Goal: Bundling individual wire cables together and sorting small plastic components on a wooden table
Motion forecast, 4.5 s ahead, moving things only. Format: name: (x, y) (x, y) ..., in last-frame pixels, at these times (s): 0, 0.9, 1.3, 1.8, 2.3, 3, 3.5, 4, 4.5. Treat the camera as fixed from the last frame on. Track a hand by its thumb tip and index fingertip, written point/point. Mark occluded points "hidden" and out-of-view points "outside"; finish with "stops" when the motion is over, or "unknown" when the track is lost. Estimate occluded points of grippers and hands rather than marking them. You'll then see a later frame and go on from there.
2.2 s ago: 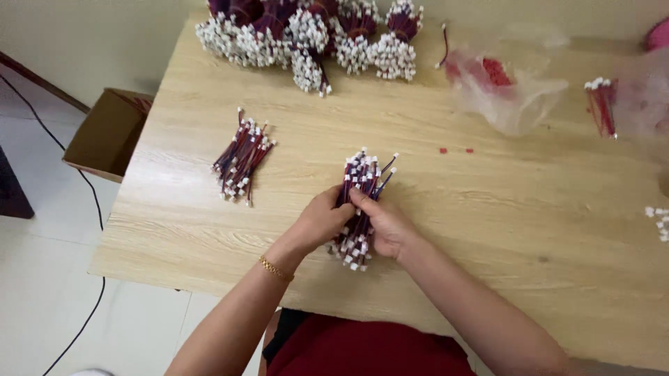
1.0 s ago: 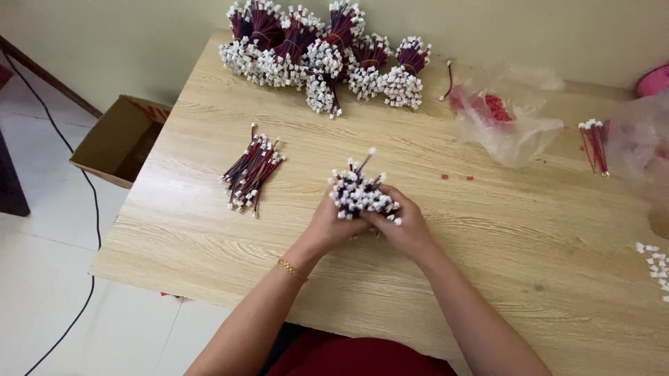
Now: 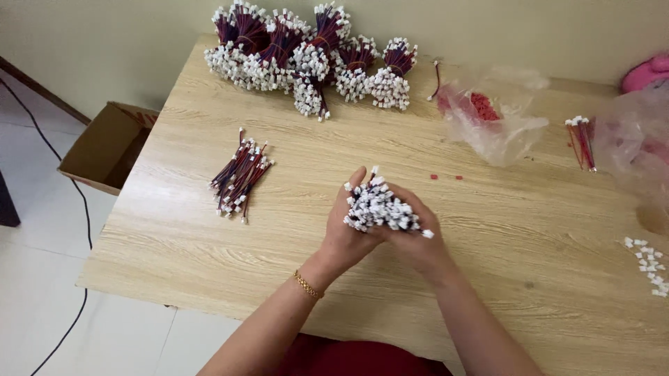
large bundle of red and blue wires with white connectors: (378, 211) (382, 216) (382, 206) (352, 204) (353, 203) (350, 212) (374, 320) (376, 329) (358, 297)
left hand: (384, 226)/(352, 164) (385, 238)/(362, 171) (391, 221)/(374, 171) (357, 191)/(361, 182) (350, 186)/(360, 178) (371, 203)/(379, 199) (359, 304)/(417, 295) (361, 310)/(387, 314) (355, 283)/(379, 275)
right hand: (368, 232)/(388, 183) (376, 234)/(397, 182) (379, 214)/(410, 163) (417, 198)/(412, 177) (429, 203)/(425, 179) (456, 190)/(433, 167) (392, 242)/(339, 251) (371, 262)/(348, 280) (376, 263)/(366, 227)

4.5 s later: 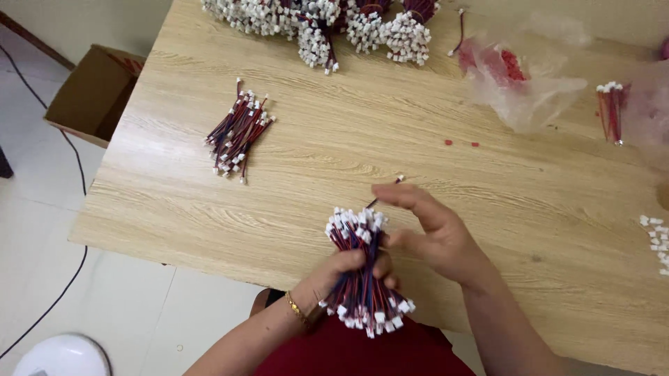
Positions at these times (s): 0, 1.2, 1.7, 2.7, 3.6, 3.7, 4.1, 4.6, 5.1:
large bundle of red and blue wires with white connectors: (363, 269) (375, 286) (372, 282) (349, 210) (352, 202) (351, 204) (354, 203) stops
left hand: (361, 255)/(387, 247) (354, 254)/(400, 280) (353, 259)/(399, 273) (338, 189)/(377, 192) (335, 187)/(377, 190) (337, 187)/(375, 190) (339, 186)/(377, 188) (367, 205)/(380, 192) (371, 189)/(377, 185)
right hand: (387, 237)/(378, 198) (378, 252)/(356, 217) (380, 244)/(377, 236) (339, 268)/(368, 216) (367, 230)/(376, 204) (370, 226)/(375, 205) (365, 227)/(380, 196) (379, 199)/(378, 189) (382, 213)/(380, 190)

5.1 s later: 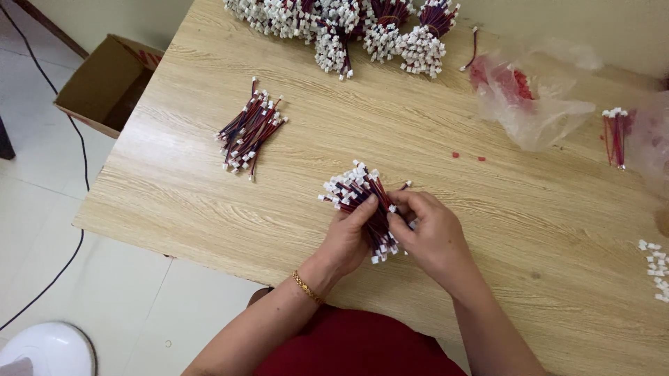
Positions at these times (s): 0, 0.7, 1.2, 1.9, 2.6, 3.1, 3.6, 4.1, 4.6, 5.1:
large bundle of red and blue wires with white connectors: (367, 210) (364, 211) (361, 211) (354, 208) (363, 218) (366, 221) (375, 235) (376, 238) (357, 214) (353, 225)
left hand: (381, 195)/(386, 192) (371, 192)/(371, 194) (373, 190)/(374, 188) (358, 188)/(360, 181) (374, 206)/(374, 195) (381, 210)/(383, 208) (395, 229)/(391, 220) (395, 228)/(392, 228) (380, 202)/(374, 195) (376, 226)/(365, 206)
right hand: (390, 219)/(390, 197) (411, 215)/(404, 197) (399, 224)/(391, 215) (438, 227)/(434, 218) (403, 232)/(396, 226) (421, 225)/(407, 221) (396, 207)/(394, 208) (395, 202)/(396, 188) (377, 242)/(380, 200) (360, 255)/(374, 191)

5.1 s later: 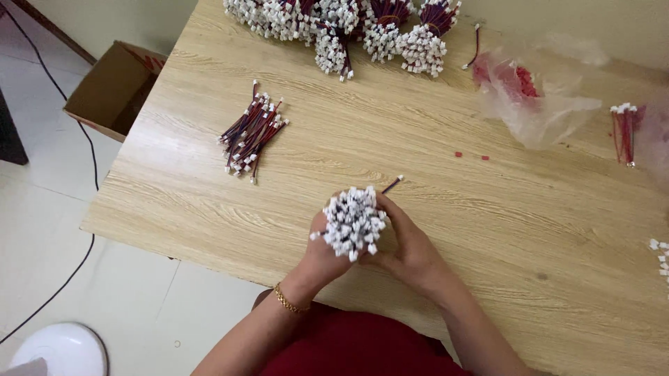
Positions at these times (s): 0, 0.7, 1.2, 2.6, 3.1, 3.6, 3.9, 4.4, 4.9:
large bundle of red and blue wires with white connectors: (353, 227) (351, 214) (378, 309) (310, 221) (309, 225) (224, 243) (223, 239) (244, 239) (293, 236)
small bundle of red and blue wires with white connectors: (253, 132) (253, 132) (253, 132) (253, 132) (253, 132) (246, 134) (264, 136) (377, 197) (374, 195)
single wire with white connectors: (386, 190) (386, 190) (386, 190) (372, 187) hidden hidden hidden hidden hidden
left hand: (376, 227)/(365, 207) (376, 221)/(367, 208) (373, 285)/(399, 296) (330, 211)/(329, 203) (332, 208)/(329, 195) (212, 227)/(223, 217) (214, 224)/(224, 214) (239, 222)/(247, 213) (294, 218)/(301, 211)
right hand: (360, 256)/(374, 192) (355, 250)/(379, 187) (382, 249)/(343, 242) (366, 196)/(379, 200) (326, 219)/(331, 216) (201, 154)/(203, 123) (207, 171)/(215, 160) (371, 191)/(401, 155) (370, 202)/(377, 194)

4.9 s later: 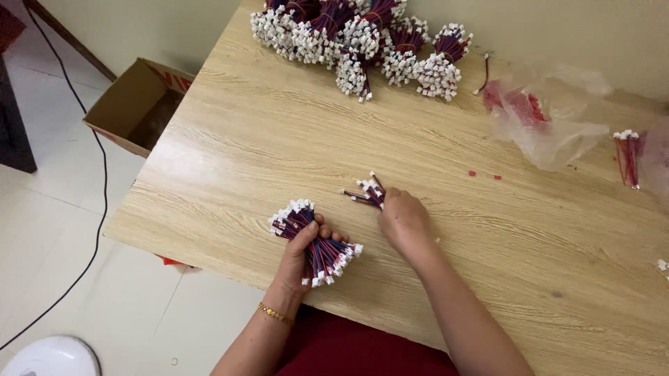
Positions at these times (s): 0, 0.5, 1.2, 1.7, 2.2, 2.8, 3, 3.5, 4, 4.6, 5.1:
large bundle of red and blue wires with white connectors: (314, 241) (316, 242) (318, 243) (323, 242) (350, 233) (360, 227) (351, 228) (360, 230) (376, 229) (380, 241) (379, 301)
small bundle of red and blue wires with white connectors: (387, 207) (438, 177) (436, 196) (429, 200) (418, 204) (413, 218) (425, 203) (417, 203) (408, 215) hidden hidden
left hand: (316, 224)/(321, 218) (320, 226)/(325, 220) (322, 227)/(326, 219) (330, 228)/(333, 219) (383, 236)/(374, 214) (389, 233)/(377, 229) (378, 230)/(370, 224) (382, 237)/(374, 230) (404, 242)/(399, 226) (406, 242)/(398, 228) (376, 289)/(409, 294)
right hand: (386, 212)/(392, 205) (422, 176)/(439, 164) (421, 185)/(439, 168) (411, 194)/(448, 158) (397, 192)/(420, 157) (394, 208)/(407, 167) (405, 199)/(437, 157) (401, 192)/(425, 159) (400, 204)/(405, 169) (408, 205)/(412, 166) (380, 263)/(369, 242)

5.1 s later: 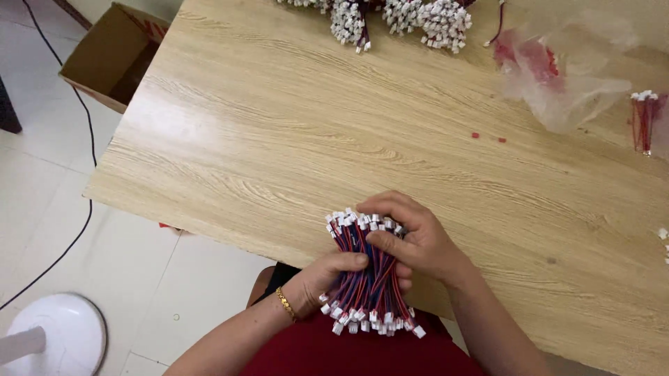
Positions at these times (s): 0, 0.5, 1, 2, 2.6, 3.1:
large bundle of red and blue wires with white connectors: (369, 273) (379, 279) (382, 282) (374, 219) (373, 226) (357, 188)
left hand: (366, 261)/(401, 265) (398, 286)/(405, 272) (402, 293)/(412, 278) (408, 224)/(403, 204) (405, 234)/(404, 214) (370, 178)/(378, 163)
right hand: (370, 234)/(359, 211) (377, 243)/(364, 218) (375, 236)/(363, 228) (385, 194)/(376, 182) (379, 197)/(386, 193) (413, 138)/(419, 104)

